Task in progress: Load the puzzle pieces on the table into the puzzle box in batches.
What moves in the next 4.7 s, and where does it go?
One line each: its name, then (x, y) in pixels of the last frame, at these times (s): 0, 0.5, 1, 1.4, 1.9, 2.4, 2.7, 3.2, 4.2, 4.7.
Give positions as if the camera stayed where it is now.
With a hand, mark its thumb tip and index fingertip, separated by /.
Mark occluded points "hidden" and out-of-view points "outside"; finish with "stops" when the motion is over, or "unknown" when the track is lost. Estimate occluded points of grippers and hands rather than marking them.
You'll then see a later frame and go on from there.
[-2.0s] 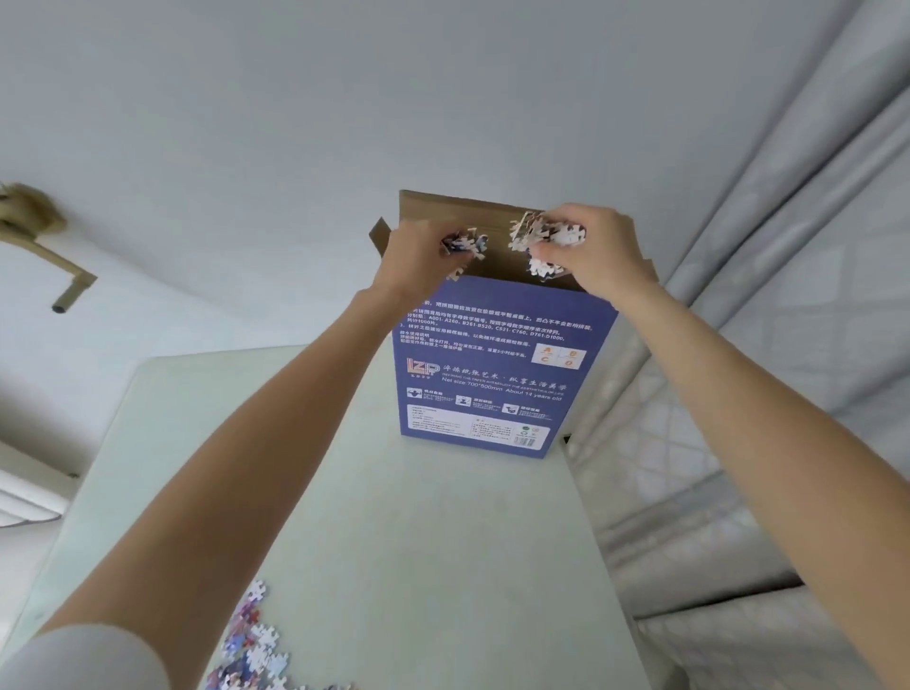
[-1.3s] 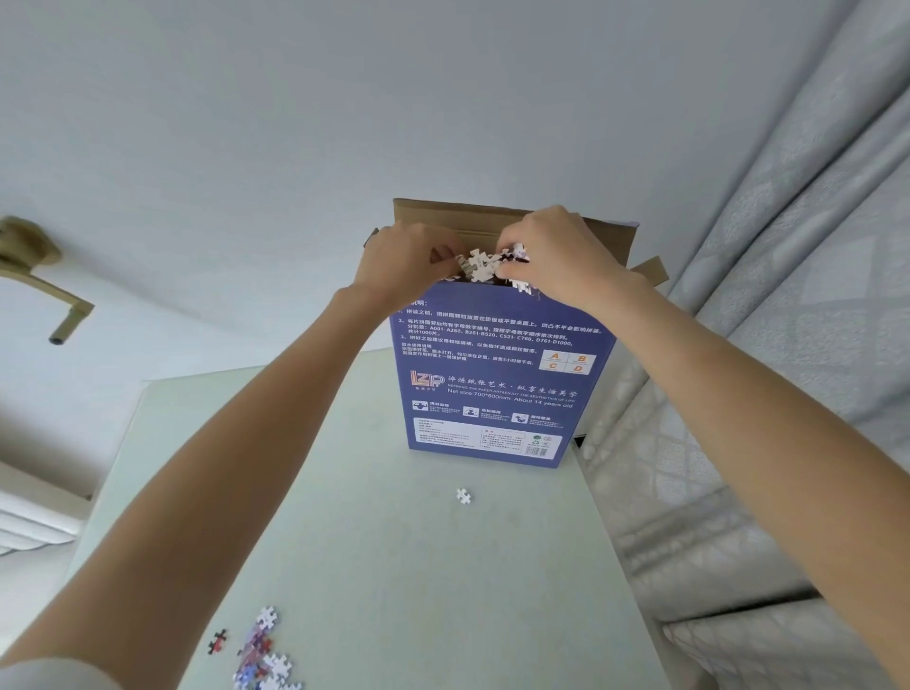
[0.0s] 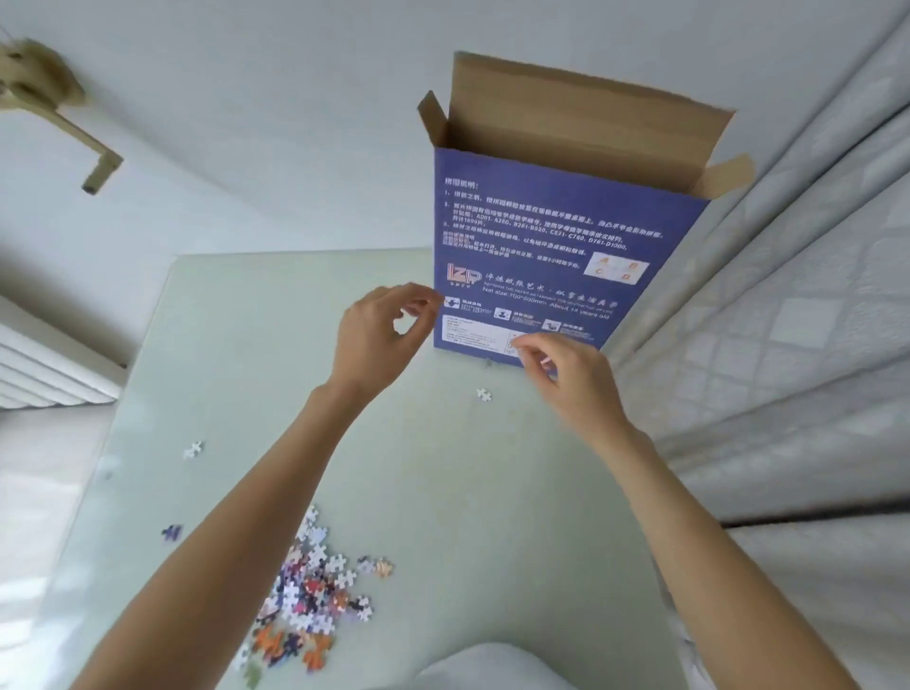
bunch of puzzle pieces: hidden hidden hidden hidden hidden (273, 574) (278, 588) (276, 581) (252, 553) (347, 372)
bunch of puzzle pieces: hidden hidden hidden hidden hidden (300, 560) (301, 570) (301, 573) (335, 546) (464, 379)
left hand: (429, 305)/(438, 300) (333, 511)/(322, 474) (255, 539)/(255, 509) (192, 471)/(173, 443) (187, 600)/(179, 552) (276, 592)/(277, 535) (286, 619)/(282, 538) (284, 613)/(282, 550) (270, 552)/(268, 542) (373, 387)/(374, 377)
right hand: (527, 348)/(517, 344) (468, 397)/(481, 365) (305, 542)/(306, 500) (276, 508)/(284, 466) (273, 610)/(294, 534) (267, 621)/(304, 533) (281, 613)/(302, 512) (291, 595)/(296, 548) (314, 551)/(317, 543) (439, 382)/(436, 370)

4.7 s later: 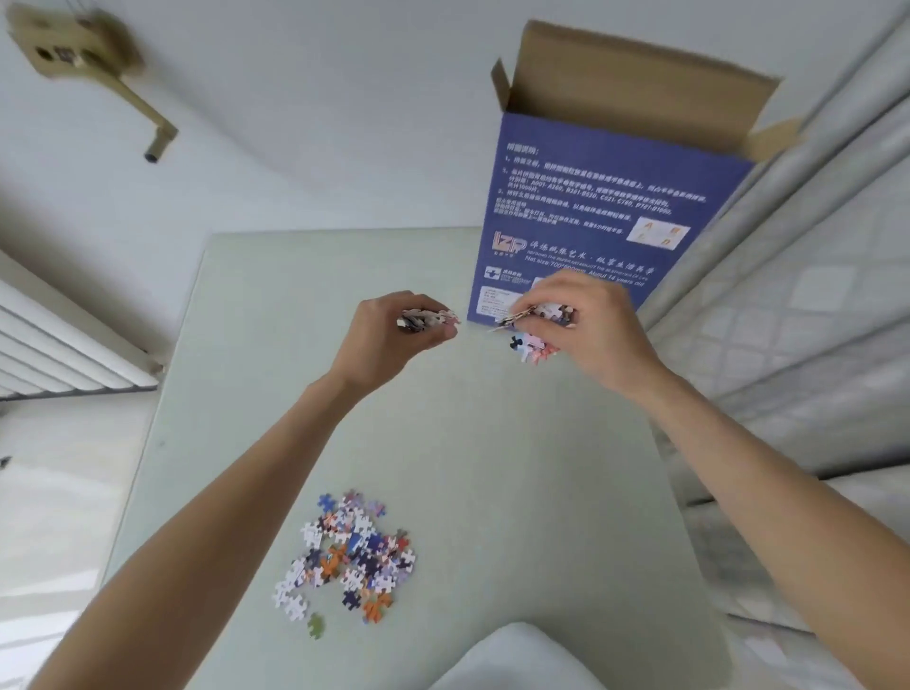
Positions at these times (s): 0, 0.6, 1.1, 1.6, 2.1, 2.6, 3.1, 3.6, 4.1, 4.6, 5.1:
bunch of puzzle pieces: (425, 320) (583, 94) (577, 107) (559, 102) hidden hidden hidden hidden hidden hidden hidden
bunch of puzzle pieces: (540, 322) (653, 111) (665, 120) hidden hidden hidden hidden hidden hidden hidden hidden
bunch of puzzle pieces: hidden hidden hidden hidden hidden hidden hidden (312, 561) (315, 534) (327, 538) (328, 537)
left hand: (449, 333)/(449, 325) (597, 109)/(593, 95) (588, 117)/(581, 108) (570, 115)/(566, 100) (560, 113)/(562, 89) (425, 285)/(432, 287) (319, 603)/(279, 523) (318, 589)/(305, 544) (329, 557)/(305, 491) (334, 558)/(326, 514) (320, 543)/(326, 520)
right hand: (517, 325)/(514, 314) (653, 102)/(648, 98) (642, 128)/(630, 124) (640, 109)/(621, 109) (615, 128)/(604, 124) (506, 290)/(492, 284) (385, 595)/(406, 504) (348, 561)/(342, 512) (340, 558)/(328, 484) (345, 543)/(343, 510) (341, 539)/(339, 512)

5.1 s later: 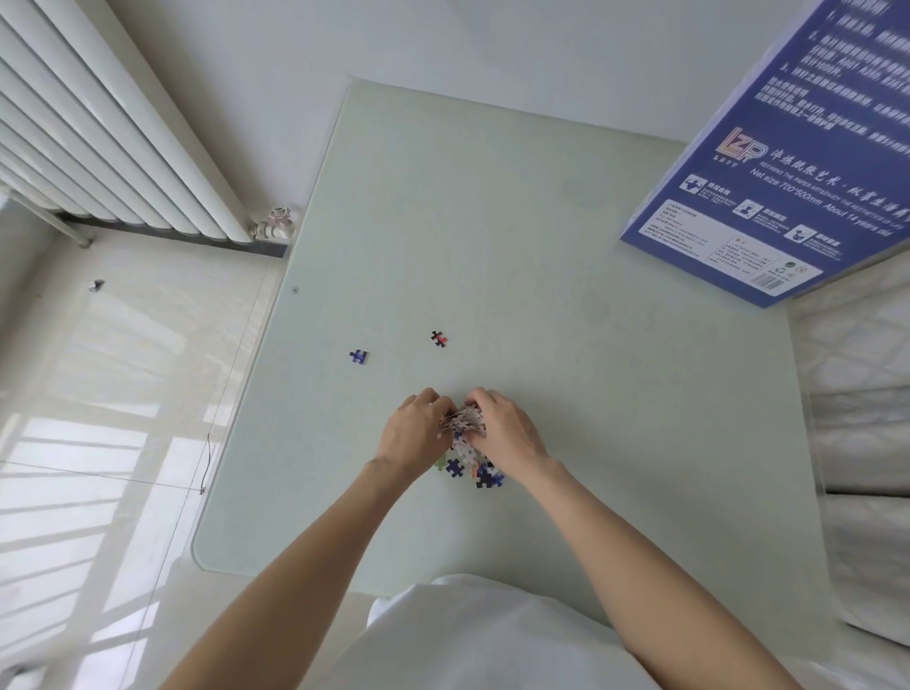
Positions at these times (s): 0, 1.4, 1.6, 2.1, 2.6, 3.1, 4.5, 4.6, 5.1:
bunch of puzzle pieces: (455, 423) (651, 223) outside outside hidden hidden hidden hidden hidden
bunch of puzzle pieces: (473, 421) (796, 246) outside outside hidden hidden hidden hidden hidden
bunch of puzzle pieces: hidden hidden hidden hidden hidden hidden (436, 431) (450, 447) (449, 444)
left hand: (448, 425)/(453, 406) (654, 231)/(658, 223) outside outside outside outside (449, 444)/(426, 384) (461, 480)/(450, 401) (453, 461)/(454, 419)
right hand: (468, 427)/(468, 401) (780, 252)/(775, 246) outside outside outside outside (474, 494)/(489, 412) (475, 481)/(488, 406) (470, 468)/(466, 410)

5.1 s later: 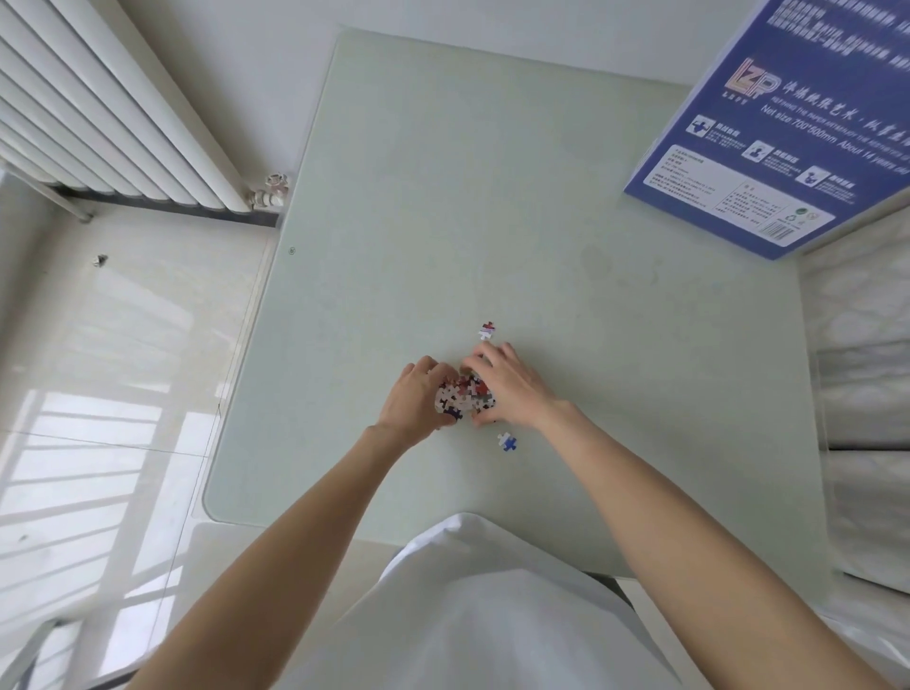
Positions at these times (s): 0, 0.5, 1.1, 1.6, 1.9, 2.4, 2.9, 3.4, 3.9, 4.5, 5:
bunch of puzzle pieces: (449, 400) (452, 398) (458, 401) (466, 416) (461, 417) (449, 404) (567, 316) outside hidden hidden hidden
bunch of puzzle pieces: (479, 394) (483, 402) (509, 412) (491, 415) (488, 419) (512, 409) (649, 359) outside outside hidden hidden
left hand: (454, 416)/(455, 375) (447, 400)/(453, 381) (454, 405)/(454, 383) (460, 421)/(464, 398) (458, 422)/(461, 407) (462, 407)/(457, 401) (577, 322)/(573, 325) outside outside outside (484, 345)/(497, 310)
right hand: (470, 422)/(466, 367) (478, 417)/(477, 395) (498, 431)/(504, 397) (491, 425)/(487, 407) (493, 428)/(489, 407) (510, 415)/(498, 407) (628, 360)/(632, 356) outside outside outside (559, 369)/(545, 341)

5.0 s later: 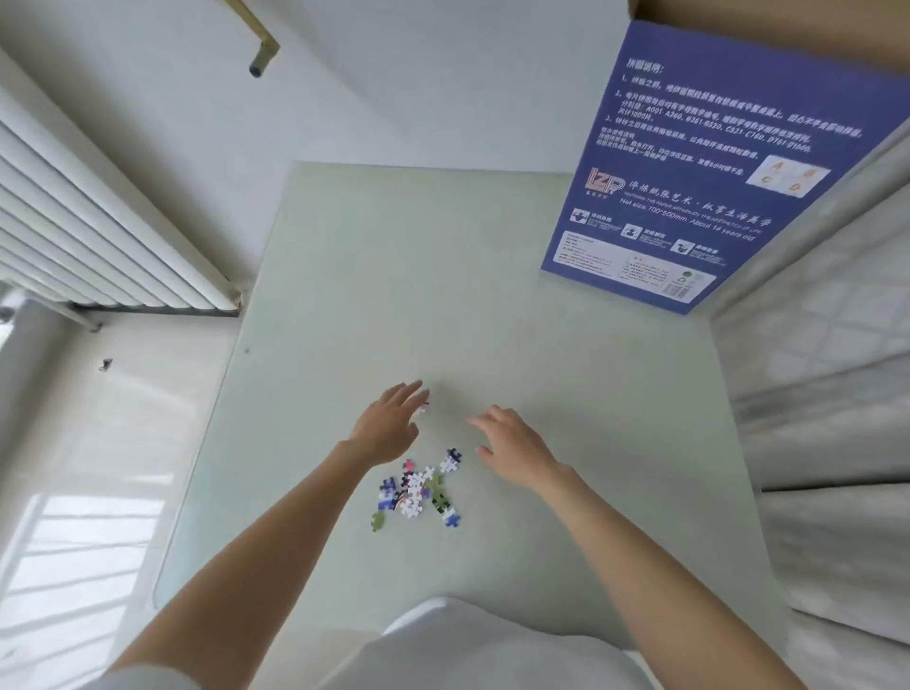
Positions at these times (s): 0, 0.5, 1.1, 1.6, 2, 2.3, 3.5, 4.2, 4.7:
bunch of puzzle pieces: hidden (389, 497) (392, 482) (396, 493) (398, 502) (402, 498) (378, 505) (444, 407) outside
bunch of puzzle pieces: hidden (439, 496) (423, 487) (415, 494) (419, 501) (421, 495) (409, 505) (512, 416) outside
left hand: (413, 422)/(425, 388) (380, 536)/(396, 466) (390, 490)/(394, 451) (406, 510)/(401, 471) (404, 510)/(403, 495) (395, 512)/(394, 508) (385, 509)/(382, 509) (449, 410)/(447, 410) outside
right hand: (481, 439)/(469, 413) (449, 524)/(439, 473) (431, 494)/(423, 456) (410, 511)/(417, 468) (413, 503)/(413, 477) (422, 494)/(414, 477) (417, 506)/(413, 495) (520, 412)/(516, 410) outside

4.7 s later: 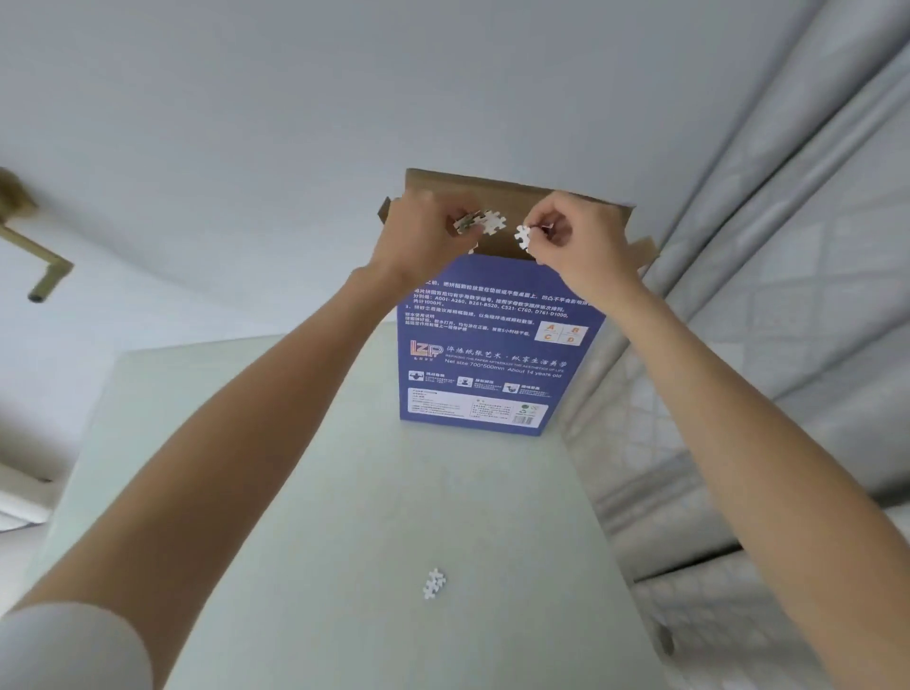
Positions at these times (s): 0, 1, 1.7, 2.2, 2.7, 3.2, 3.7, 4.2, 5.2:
few dark and pink puzzle pieces: outside outside outside outside outside outside outside outside (442, 264)
few white puzzle pieces: (434, 583) (434, 583) (437, 588) outside outside outside outside outside (535, 264)
left hand: (474, 226)/(474, 225) (473, 240)/(483, 233) (325, 642)/(328, 615) outside outside outside outside outside (460, 269)/(463, 269)
right hand: (532, 232)/(526, 230) (544, 235)/(522, 234) (445, 593)/(430, 561) outside outside outside outside outside (528, 263)/(526, 267)

